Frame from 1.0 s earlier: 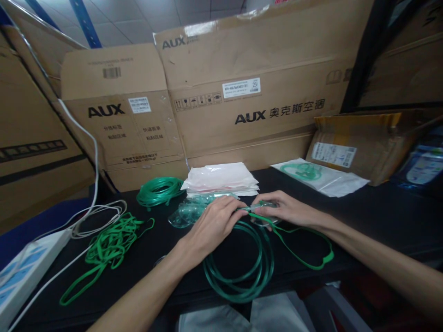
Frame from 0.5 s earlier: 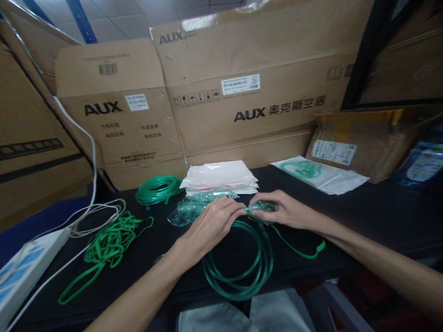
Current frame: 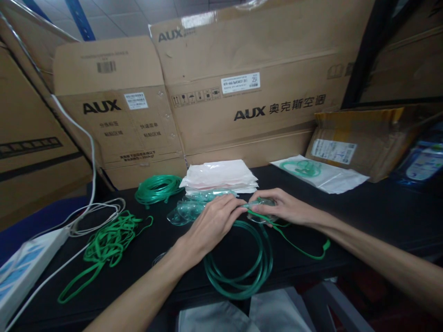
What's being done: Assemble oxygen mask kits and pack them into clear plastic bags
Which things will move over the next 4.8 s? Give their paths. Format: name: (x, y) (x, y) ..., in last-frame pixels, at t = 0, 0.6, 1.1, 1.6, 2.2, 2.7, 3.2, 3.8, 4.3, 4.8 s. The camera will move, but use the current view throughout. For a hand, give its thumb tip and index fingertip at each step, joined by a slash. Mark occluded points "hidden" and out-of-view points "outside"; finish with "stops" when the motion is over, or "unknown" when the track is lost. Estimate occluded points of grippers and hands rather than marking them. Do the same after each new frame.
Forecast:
green oxygen mask with elastic strap: (262, 209) (261, 205) (261, 207) (261, 207) (262, 205) (263, 207) (285, 224) (286, 227) (291, 221) (266, 170)
coil of green oxygen tubing: (238, 259) (239, 259) (239, 256) (239, 257) (240, 258) (238, 249) (235, 242) (249, 236) (257, 247) (255, 198)
left hand: (246, 211)/(247, 206) (243, 210)/(246, 206) (244, 207)/(245, 210) (244, 209)/(245, 209) (246, 210)/(242, 205) (256, 281)/(256, 271) (244, 268)/(248, 272) (269, 244)/(272, 239) (253, 223)/(258, 187) (240, 178)/(237, 189)
right hand: (250, 209)/(251, 214) (250, 211)/(250, 210) (253, 215)/(245, 209) (249, 213)/(247, 209) (249, 211)/(246, 207) (277, 216)/(256, 218) (264, 214)/(261, 213) (267, 224)/(258, 215) (269, 231)/(258, 210) (266, 161)/(259, 168)

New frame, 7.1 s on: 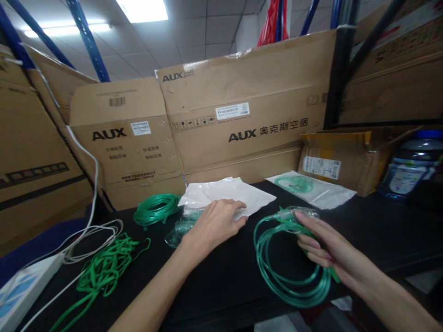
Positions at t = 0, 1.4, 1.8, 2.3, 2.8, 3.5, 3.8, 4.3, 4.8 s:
green oxygen mask with elastic strap: (298, 219) (301, 216) (294, 225) (289, 217) (274, 218) (261, 211) (250, 213) (247, 212) (247, 207)
coil of green oxygen tubing: (292, 261) (279, 246) (272, 256) (271, 250) (260, 254) (257, 260) (253, 264) (250, 271) (251, 260)
clear plastic bag with white backing: (232, 196) (226, 202) (223, 201) (212, 196) (205, 193) (199, 193) (200, 194) (196, 204) (199, 198)
left hand: (244, 218)/(246, 209) (246, 214)/(250, 210) (247, 211)/(248, 215) (252, 215)/(256, 210) (249, 211)/(252, 210) (251, 215)/(254, 213) (246, 214)/(249, 210) (243, 211)/(249, 201) (250, 217)/(255, 209)
right hand: (295, 214)/(303, 229) (290, 211)/(300, 231) (280, 219)/(290, 235) (275, 215)/(289, 224) (259, 234)/(266, 219) (251, 220)/(245, 226) (244, 222)/(239, 224) (240, 228)/(236, 224) (248, 226)/(246, 228)

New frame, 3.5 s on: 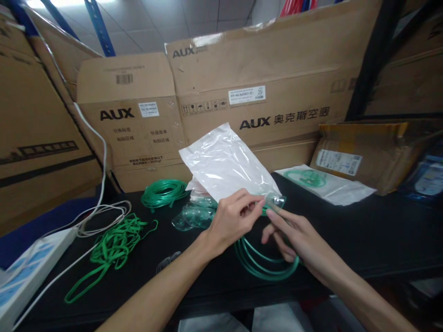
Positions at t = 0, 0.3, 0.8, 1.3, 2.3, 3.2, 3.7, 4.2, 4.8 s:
green oxygen mask with elastic strap: (274, 201) (262, 202) (258, 201) (259, 195) (258, 188) (279, 189) (272, 203) (274, 204) (270, 204)
coil of green oxygen tubing: (267, 249) (262, 252) (257, 259) (260, 249) (256, 237) (275, 224) (275, 236) (275, 239) (273, 232)
clear plastic bag with white backing: (228, 167) (227, 170) (231, 179) (237, 173) (234, 162) (269, 176) (267, 193) (268, 195) (267, 197)
left hand: (264, 204)/(266, 202) (258, 202)/(261, 199) (256, 200)/(261, 190) (263, 206)/(267, 198) (266, 205)/(269, 201) (258, 205)/(260, 207) (251, 196)/(255, 199) (254, 198)/(258, 201) (252, 196)/(254, 197)
right hand: (264, 209)/(255, 215) (256, 210)/(248, 213) (251, 216)/(244, 212) (259, 215)/(256, 217) (262, 206)/(258, 197) (285, 200)/(288, 195) (277, 206)/(268, 204) (282, 210)/(274, 207) (281, 230)/(273, 231)

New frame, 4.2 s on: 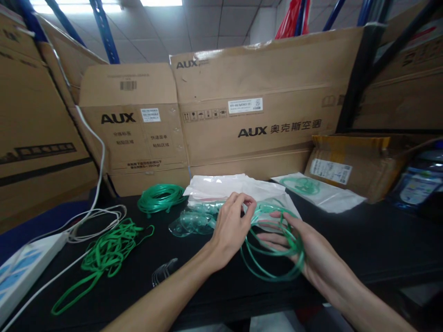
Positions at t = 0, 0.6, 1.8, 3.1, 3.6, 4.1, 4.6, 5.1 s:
green oxygen mask with elastic strap: (271, 210) (268, 210) (267, 200) (304, 168) (285, 181) (285, 181) (294, 164) (295, 179)
coil of green oxygen tubing: (273, 244) (271, 237) (282, 211) (321, 174) (301, 185) (301, 185) (311, 167) (316, 184)
clear plastic bag with white backing: (267, 201) (265, 203) (279, 207) (321, 172) (310, 188) (310, 188) (309, 167) (323, 186)
bagged oxygen mask kit: (318, 192) (318, 192) (318, 192) (318, 192) (318, 192) (318, 192) (318, 192) (300, 189)
left hand: (252, 204)/(256, 207) (250, 202)/(252, 203) (276, 225)/(276, 223) (286, 238)/(292, 230) (282, 237)/(288, 232) (280, 239)/(288, 234) (281, 239)/(286, 234) (286, 252)/(291, 247)
right hand: (279, 217)/(271, 213) (279, 236)/(270, 237) (276, 214)/(281, 214) (326, 165)/(307, 166) (366, 192)/(358, 184) (309, 209)/(297, 192) (345, 173)/(332, 162) (336, 208)/(329, 201)

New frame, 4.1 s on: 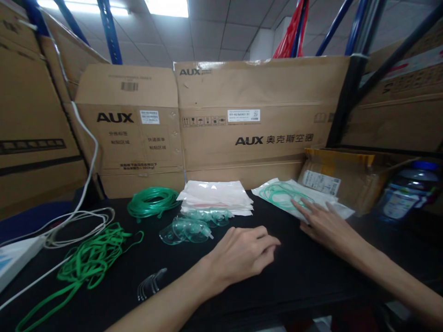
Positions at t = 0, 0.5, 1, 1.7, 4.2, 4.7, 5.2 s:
green oxygen mask with elastic strap: (276, 192) (288, 175) (288, 190) (282, 189) hidden hidden hidden
coil of green oxygen tubing: (289, 196) (303, 179) (307, 195) (296, 194) (308, 202) stops
clear plastic bag with white backing: (298, 198) (302, 179) (314, 198) (292, 194) (309, 204) stops
bagged oxygen mask kit: (308, 204) (308, 204) (294, 200) (278, 196) hidden hidden hidden
left hand: (273, 250)/(280, 244) (274, 250)/(279, 245) (278, 264)/(283, 259) (277, 266)/(283, 262) unknown
right hand: (300, 220)/(289, 202) (333, 186)/(321, 175) (325, 219)/(318, 212) (301, 211)/(303, 204) unknown

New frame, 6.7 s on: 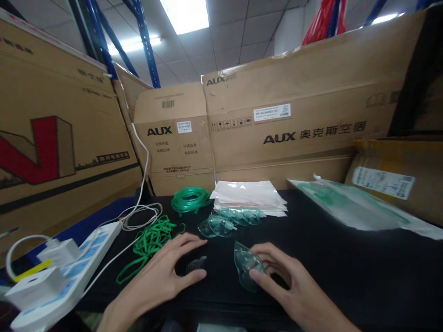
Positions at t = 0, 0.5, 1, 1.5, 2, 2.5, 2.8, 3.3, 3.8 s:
small metal nose clip: hidden hidden hidden hidden hidden (220, 267) (219, 265) (232, 261) (238, 262)
left hand: (201, 269)/(206, 243) (202, 273)/(211, 255) (204, 271)/(212, 259) (211, 264)/(207, 266) (215, 259)/(216, 264) (218, 257)/(224, 259) (215, 268)/(216, 273) (228, 261)/(232, 267) (234, 266)/(238, 262)
right hand: (248, 266)/(247, 259) (248, 273)/(244, 267) (247, 275)/(244, 270) (247, 277)/(243, 269) (247, 277)/(244, 269) (253, 266)/(244, 254) (254, 264)/(247, 252) (254, 270)/(248, 265) (255, 277)/(246, 267)

